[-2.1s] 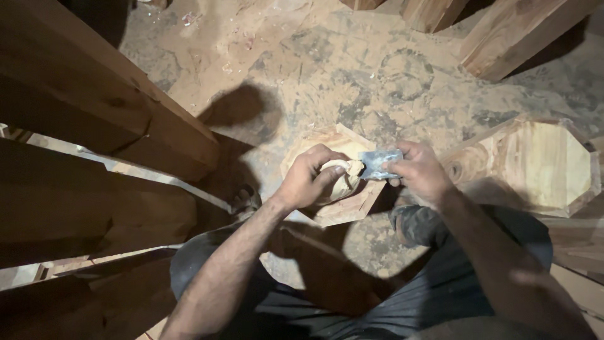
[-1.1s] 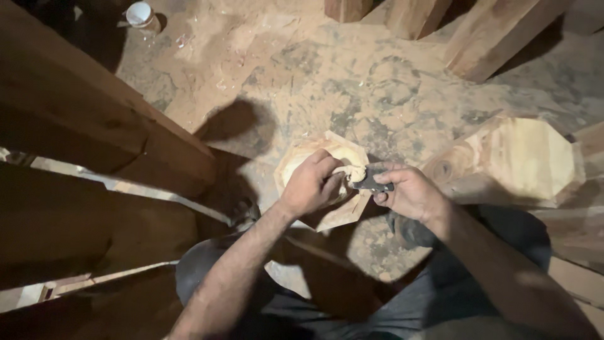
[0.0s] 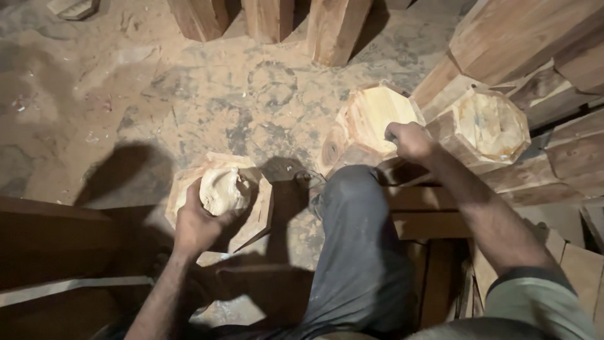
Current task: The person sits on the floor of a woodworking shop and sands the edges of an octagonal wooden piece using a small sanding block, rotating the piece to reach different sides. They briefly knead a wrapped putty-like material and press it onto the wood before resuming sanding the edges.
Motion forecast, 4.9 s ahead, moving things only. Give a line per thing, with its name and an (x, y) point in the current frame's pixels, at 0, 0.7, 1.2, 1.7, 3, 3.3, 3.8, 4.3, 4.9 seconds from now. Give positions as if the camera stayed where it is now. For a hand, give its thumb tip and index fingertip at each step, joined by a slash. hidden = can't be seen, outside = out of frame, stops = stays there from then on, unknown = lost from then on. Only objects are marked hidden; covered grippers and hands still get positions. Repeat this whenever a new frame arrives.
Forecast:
octagonal wooden column: (221, 204) (221, 204) (221, 204) (221, 204) (212, 187) (214, 186) stops
plastic bag of putty: (225, 191) (306, 144) (405, 140) (392, 121) stops
small metal putty scraper: (392, 134) (445, 187) (517, 279) (519, 261) (279, 179) (287, 180) (291, 182) (287, 187) (290, 195)
left hand: (235, 212)/(204, 177) (297, 168)/(288, 136) (343, 155)/(367, 122) (107, 189)/(107, 170) (190, 202)/(171, 192) (191, 197)/(172, 189) (194, 195)/(174, 188) (195, 193)/(177, 187) (197, 190)/(176, 185)
right hand: (397, 140)/(386, 135) (451, 192)/(447, 178) (528, 286)/(532, 275) (519, 268)/(526, 260) (300, 182)/(278, 180) (311, 182)/(285, 181) (310, 181)/(286, 182) (307, 187)/(281, 188) (315, 196)/(283, 196)

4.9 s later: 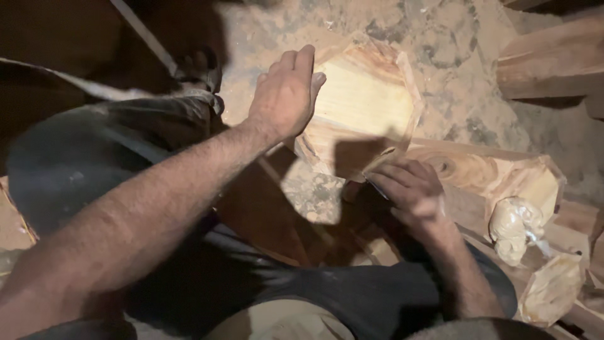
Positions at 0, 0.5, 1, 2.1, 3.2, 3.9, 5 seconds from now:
small metal putty scraper: (377, 179) (376, 180) (377, 175) (413, 157) (387, 187) (391, 153) (436, 151)
left hand: (321, 81)/(309, 50) (324, 82)/(312, 50) (325, 84)/(314, 52) (324, 83)/(313, 52) (327, 83)/(318, 47) (329, 82)/(320, 47) (274, 28)/(281, 31)
right hand: (393, 204)/(374, 176) (392, 201)/(374, 173) (390, 195)/(376, 167) (424, 181)/(408, 151) (399, 202)/(383, 180) (393, 160)/(388, 154) (440, 153)/(424, 151)

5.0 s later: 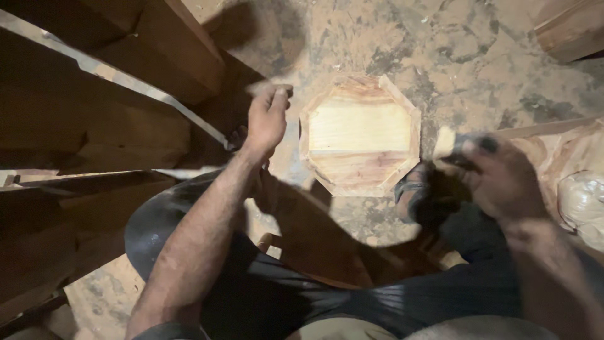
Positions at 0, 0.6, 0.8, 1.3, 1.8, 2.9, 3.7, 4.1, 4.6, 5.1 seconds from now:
octagonal wooden column: (361, 136) (361, 136) (361, 136) (357, 133) (352, 176) (350, 184) (381, 133) (355, 155) (353, 152) (362, 149)
small metal putty scraper: (461, 146) (477, 118) (469, 104) (434, 101) (425, 138) (406, 155) (414, 135) (419, 125) (485, 92) (431, 192)
left hand: (283, 92)/(291, 91) (286, 83)/(289, 88) (300, 91)/(305, 92) (307, 95)/(311, 97) (282, 132)/(297, 142) (306, 144)/(308, 146) (290, 116)/(314, 93) (287, 125)/(307, 110) (399, 186)/(389, 132) (337, 153)/(331, 97)
right hand: (464, 148)/(450, 150) (485, 121)/(470, 110) (473, 105)/(466, 101) (442, 99)/(435, 91) (436, 138)/(421, 128) (403, 146)/(403, 141) (423, 103)/(406, 99) (416, 124)/(394, 124) (500, 99)/(488, 86) (437, 196)/(434, 184)

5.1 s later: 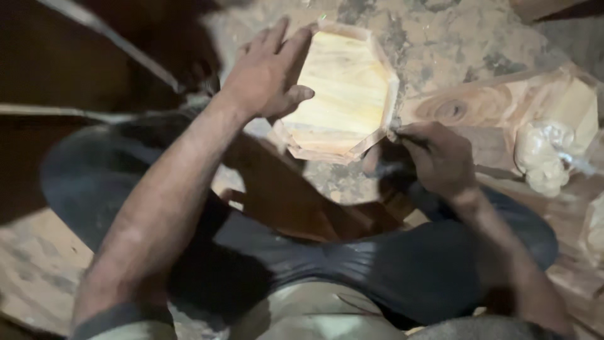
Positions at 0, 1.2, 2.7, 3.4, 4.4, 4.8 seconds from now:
small metal putty scraper: (404, 138) (377, 150) (356, 147) (398, 135) (359, 164) (388, 143)
left hand: (309, 94)/(305, 26) (315, 94)/(315, 26) (320, 92)/(320, 22) (315, 93)/(316, 26) stops
right hand: (409, 143)/(408, 130) (390, 160)/(373, 146) (369, 168)/(352, 153) (398, 136)/(401, 121) (366, 162)/(370, 137) (395, 148)/(393, 138)

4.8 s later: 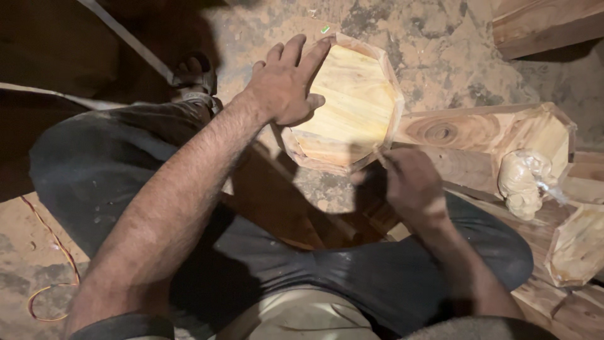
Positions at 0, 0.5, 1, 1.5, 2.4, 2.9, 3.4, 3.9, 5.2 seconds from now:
octagonal wooden column: (342, 104) (342, 104) (343, 104) (341, 105) (342, 104) (341, 106) (342, 104) (341, 106) (349, 71)
small metal putty scraper: (383, 159) (387, 163) (372, 169) (389, 167) (375, 177) (338, 195) (386, 160) (409, 171) (395, 126)
left hand: (321, 103)/(327, 40) (323, 103)/(329, 38) (320, 105)/(326, 40) (318, 106)/(326, 40) (324, 106)/(329, 39) (319, 106)/(328, 39) (321, 105)/(327, 39) (320, 93)/(315, 31) (305, 96)/(295, 26)
right hand: (390, 164)/(388, 154) (385, 179)/(380, 160) (391, 183)/(371, 163) (403, 181)/(384, 158) (389, 186)/(369, 164) (356, 194)/(350, 192) (385, 162)/(383, 154) (399, 169)/(398, 166) (399, 137)/(392, 116)

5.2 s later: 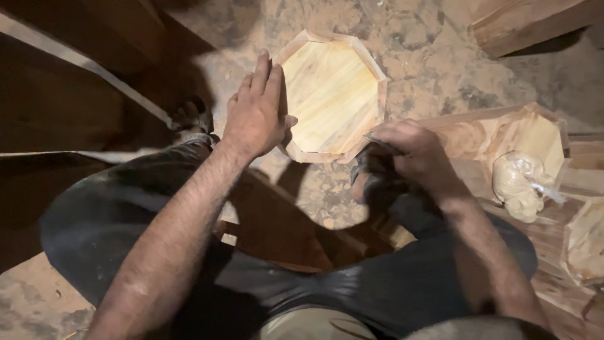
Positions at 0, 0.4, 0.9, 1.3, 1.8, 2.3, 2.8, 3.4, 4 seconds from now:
small metal putty scraper: (379, 144) (371, 150) (365, 157) (359, 164) (385, 124) (349, 161) (376, 121) (413, 124) (354, 165)
right hand: (385, 153)/(375, 135) (386, 155)/(367, 142) (370, 161)/(359, 148) (368, 168)/(352, 154) (393, 123)/(385, 118) (367, 159)/(371, 167) (375, 118)/(374, 113) (412, 130)/(407, 125) (374, 170)/(362, 168)

